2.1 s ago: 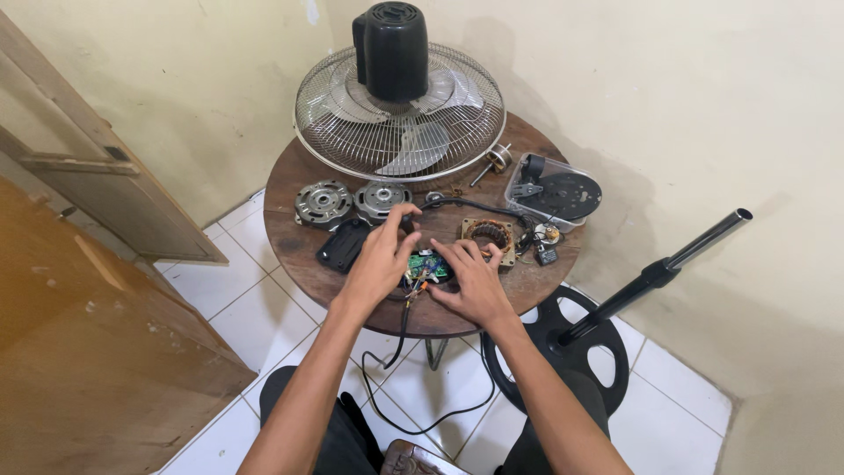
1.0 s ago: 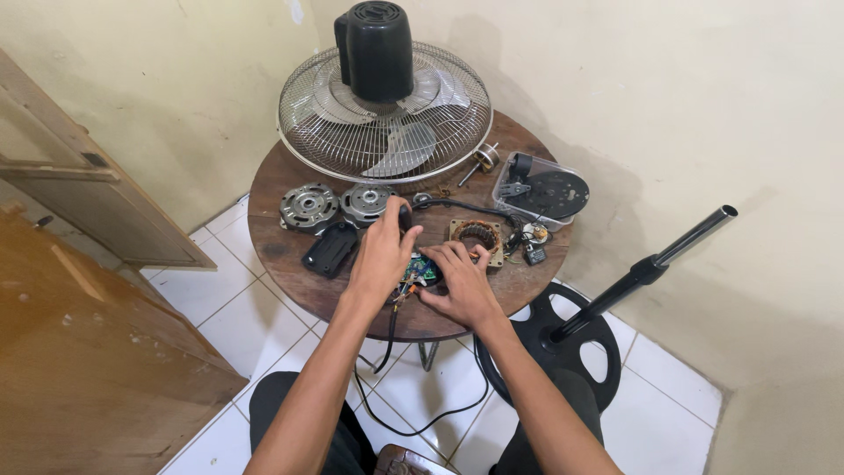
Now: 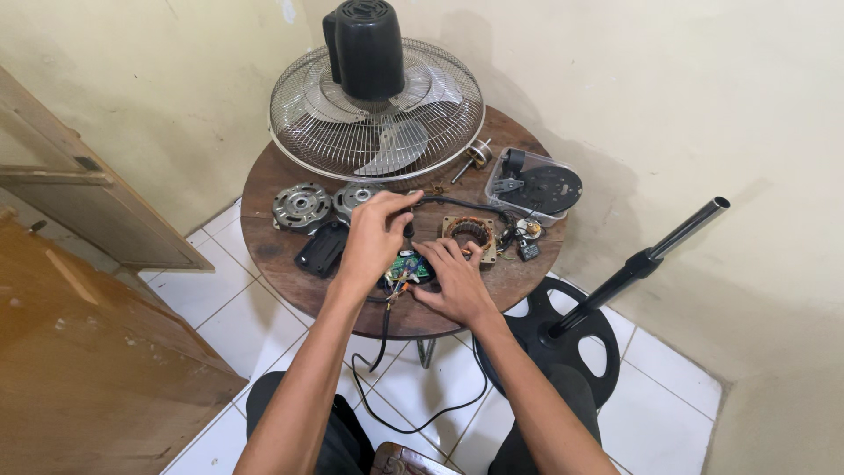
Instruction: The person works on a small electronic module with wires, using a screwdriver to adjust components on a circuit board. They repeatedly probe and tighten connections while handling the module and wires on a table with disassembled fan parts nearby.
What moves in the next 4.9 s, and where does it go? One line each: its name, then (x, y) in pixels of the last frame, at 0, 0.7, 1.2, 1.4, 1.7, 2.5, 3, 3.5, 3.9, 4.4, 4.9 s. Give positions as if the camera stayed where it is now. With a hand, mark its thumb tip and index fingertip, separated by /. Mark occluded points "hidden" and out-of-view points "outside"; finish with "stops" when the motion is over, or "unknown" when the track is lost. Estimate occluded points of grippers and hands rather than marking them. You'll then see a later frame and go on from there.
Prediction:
left hand: (410, 215)/(420, 190) (412, 219)/(423, 190) (414, 224)/(423, 195) (426, 222)/(426, 193) (421, 217)/(424, 190) (414, 223)/(425, 193) (413, 232)/(418, 203) (421, 225)/(422, 203) (423, 214)/(433, 195) (419, 216)/(433, 190) (411, 225)/(419, 206)

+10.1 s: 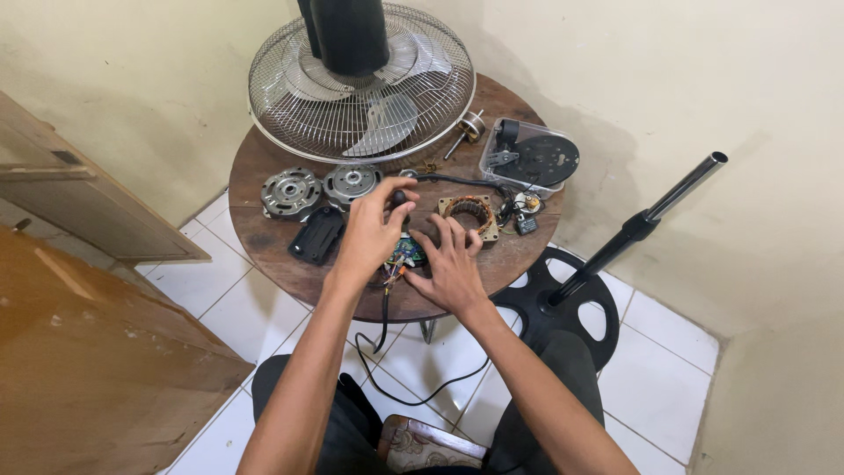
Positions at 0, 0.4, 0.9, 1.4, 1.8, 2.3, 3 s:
black-handled screwdriver: (400, 205) (399, 201) (398, 206) (404, 214) (412, 221) (435, 218) (411, 219)
left hand: (412, 203)/(413, 179) (410, 200)/(408, 172) (403, 203)/(407, 184) (400, 181)/(409, 209) (424, 182)/(410, 207) (452, 188)/(443, 205) (407, 183)/(413, 208)

